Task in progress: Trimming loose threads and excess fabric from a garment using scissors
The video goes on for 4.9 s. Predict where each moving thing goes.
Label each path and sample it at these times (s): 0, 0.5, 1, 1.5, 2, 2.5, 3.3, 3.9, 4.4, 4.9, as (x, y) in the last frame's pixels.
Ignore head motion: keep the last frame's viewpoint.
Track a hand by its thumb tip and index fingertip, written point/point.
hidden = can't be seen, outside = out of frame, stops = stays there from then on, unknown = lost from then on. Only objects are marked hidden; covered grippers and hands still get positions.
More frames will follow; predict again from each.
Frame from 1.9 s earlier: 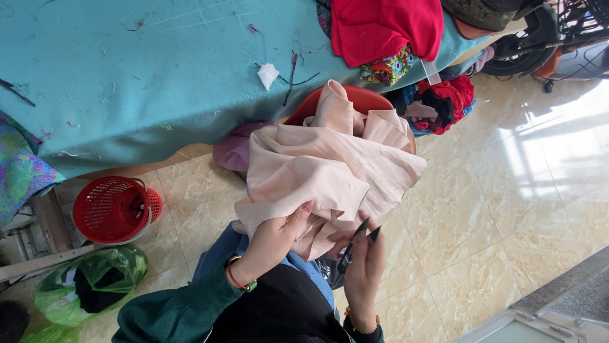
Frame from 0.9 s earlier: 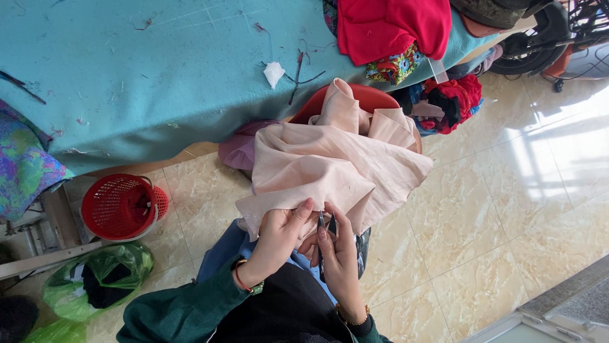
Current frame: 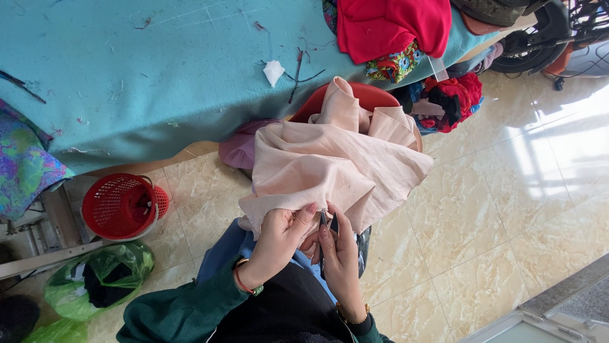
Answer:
black thread snips: (326, 231) (328, 229) (337, 230) (333, 234) (331, 234) (332, 234) (349, 246) (348, 244) (351, 241) (348, 233)
left hand: (314, 210)/(311, 232) (320, 215)/(325, 220) (322, 223)/(328, 228) (316, 216)/(326, 224) (318, 219)/(327, 215) (318, 220)/(327, 222) (322, 227)/(327, 222) (324, 228)/(325, 221) (324, 226)/(329, 220) (320, 219)/(325, 216)
right hand: (322, 230)/(325, 203) (322, 232)/(329, 206) (329, 229)/(327, 215) (328, 233)/(332, 213) (324, 235)/(331, 211) (325, 235)/(332, 214) (331, 226)/(336, 217) (331, 226)/(336, 217) (337, 228)/(339, 223) (350, 240)/(338, 221)

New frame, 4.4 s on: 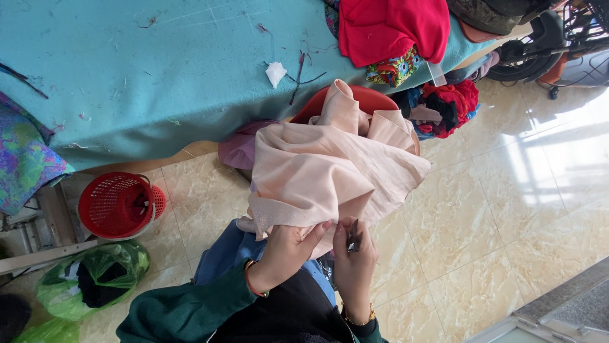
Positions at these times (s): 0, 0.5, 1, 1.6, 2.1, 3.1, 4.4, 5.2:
black thread snips: (351, 243) (349, 235) (348, 234) (345, 235) (345, 235) (357, 250) (331, 238) (333, 240)
left hand: (325, 228)/(330, 222) (321, 221)/(326, 218) (324, 224)/(325, 230) (323, 225)/(322, 233) (322, 223)/(324, 229) (324, 237)/(333, 224) (317, 221)/(320, 224) (318, 228)/(318, 222)
right hand: (337, 230)/(340, 225) (351, 242)/(338, 223) (330, 234)/(343, 225) (326, 236)/(339, 228) (327, 232)/(339, 229) (331, 239)/(332, 235) (328, 240)/(326, 215) (331, 242)/(328, 221)

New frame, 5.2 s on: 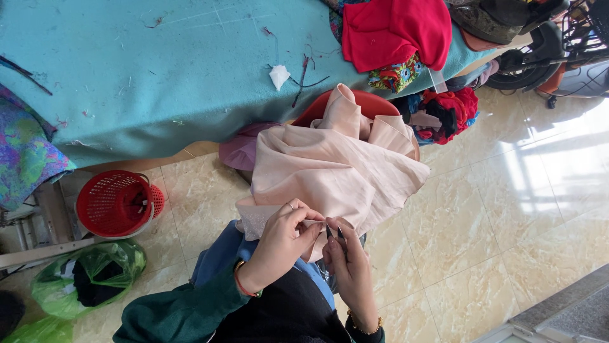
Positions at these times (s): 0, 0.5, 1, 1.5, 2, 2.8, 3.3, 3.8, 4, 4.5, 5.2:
black thread snips: (335, 241) (331, 237) (333, 234) (351, 252) (360, 243) (358, 254) (345, 240) (339, 236) (346, 237) (350, 249) (355, 240)
left hand: (320, 228)/(321, 223) (316, 232)/(322, 222) (322, 234)/(325, 228) (327, 232)/(329, 233) (329, 238)/(328, 235) (328, 234)/(328, 230) (321, 231)/(324, 225) (322, 234)/(329, 221) (323, 233)/(330, 223) (321, 234)/(325, 233) (323, 237)/(323, 236)
right hand: (332, 242)/(329, 222) (320, 241)/(331, 229) (328, 238)/(329, 237) (323, 242)/(339, 220) (334, 236)/(338, 232) (343, 232)/(346, 235) (335, 243)/(340, 230) (329, 239)/(336, 231) (340, 241)/(340, 233) (329, 238)/(330, 224) (333, 232)/(332, 224)

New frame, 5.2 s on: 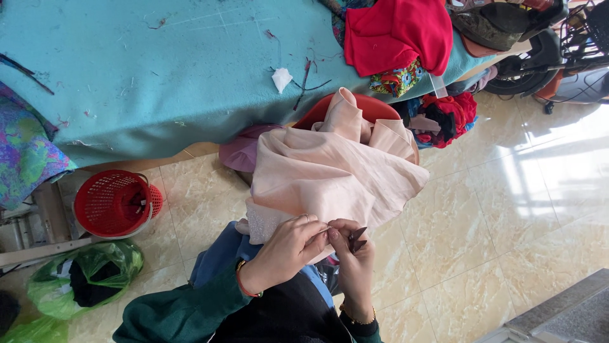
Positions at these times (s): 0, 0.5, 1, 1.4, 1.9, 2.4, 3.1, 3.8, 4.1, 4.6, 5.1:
black thread snips: (356, 240) (353, 244) (360, 241) (357, 248) (348, 269) (362, 250) (335, 246) stops
left hand: (325, 237)/(325, 236) (324, 233)/(313, 244) (321, 230)/(312, 248) (315, 224)/(316, 220) (326, 224)/(326, 249) (317, 221)/(324, 227) (319, 226)/(328, 235) (320, 225)/(330, 228) (321, 226)/(329, 231) (320, 227)/(326, 238) (319, 228)/(327, 228)
right hand: (334, 233)/(333, 224) (337, 230)/(335, 228) (346, 226)/(342, 229) (335, 237)/(338, 229) (337, 247)/(337, 244) (343, 237)/(356, 221) (334, 239)/(319, 244) (335, 238)/(321, 249) (334, 239)/(321, 252) (334, 239)/(320, 247) (335, 240)/(321, 253)

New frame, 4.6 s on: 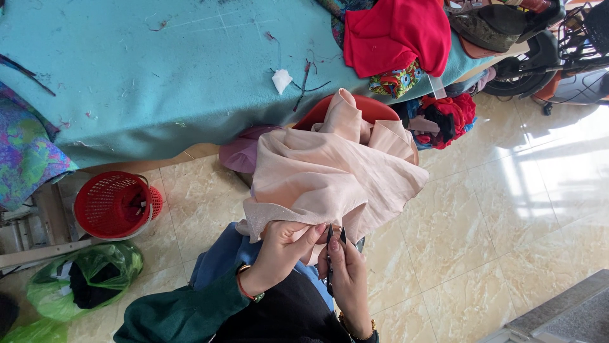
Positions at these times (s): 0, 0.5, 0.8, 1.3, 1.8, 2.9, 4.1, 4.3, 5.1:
black thread snips: (334, 250) (335, 250) (335, 250) (336, 250) (338, 251) (357, 248) (358, 238) (348, 241) (354, 246)
left hand: (320, 230)/(325, 241) (319, 231)/(326, 231) (320, 231)/(328, 236) (321, 233)/(331, 236) (323, 230)/(331, 240) (323, 237)/(333, 222) (321, 225)/(327, 222) stops
right hand: (334, 242)/(320, 249) (334, 243)/(320, 255) (334, 242)/(321, 253) (339, 242)/(321, 242) (342, 242)/(322, 249) (335, 235)/(342, 227) (358, 243)/(349, 222) (333, 243)/(339, 231) (333, 247)/(340, 223)

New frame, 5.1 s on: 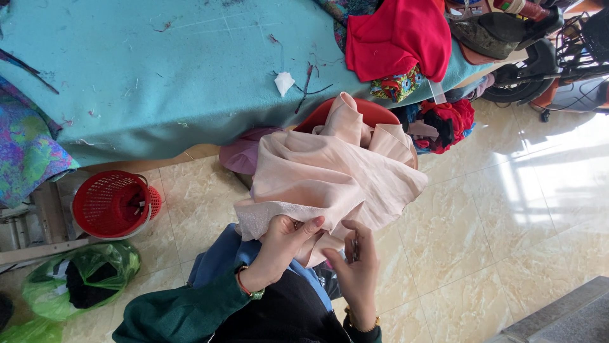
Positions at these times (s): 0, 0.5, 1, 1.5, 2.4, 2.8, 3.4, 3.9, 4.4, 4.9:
black thread snips: (354, 249) (355, 245) (363, 245) (360, 249) (335, 250) (342, 252) (329, 243) (329, 243) (329, 243) (357, 249)
left hand: (320, 224)/(326, 222) (333, 252)/(316, 250) (319, 239)/(328, 229) (325, 234)/(328, 232) (320, 235)/(319, 231) (319, 231)/(323, 222) (319, 228)/(327, 221) stops
right hand: (333, 249)/(341, 225) (339, 235)/(333, 238) (343, 236)/(342, 238) (334, 238)/(338, 237) (330, 236)/(328, 224) (328, 234)/(335, 224) (324, 242)/(311, 248) (325, 242)/(311, 249) (325, 242)/(312, 248) (337, 241)/(337, 229)

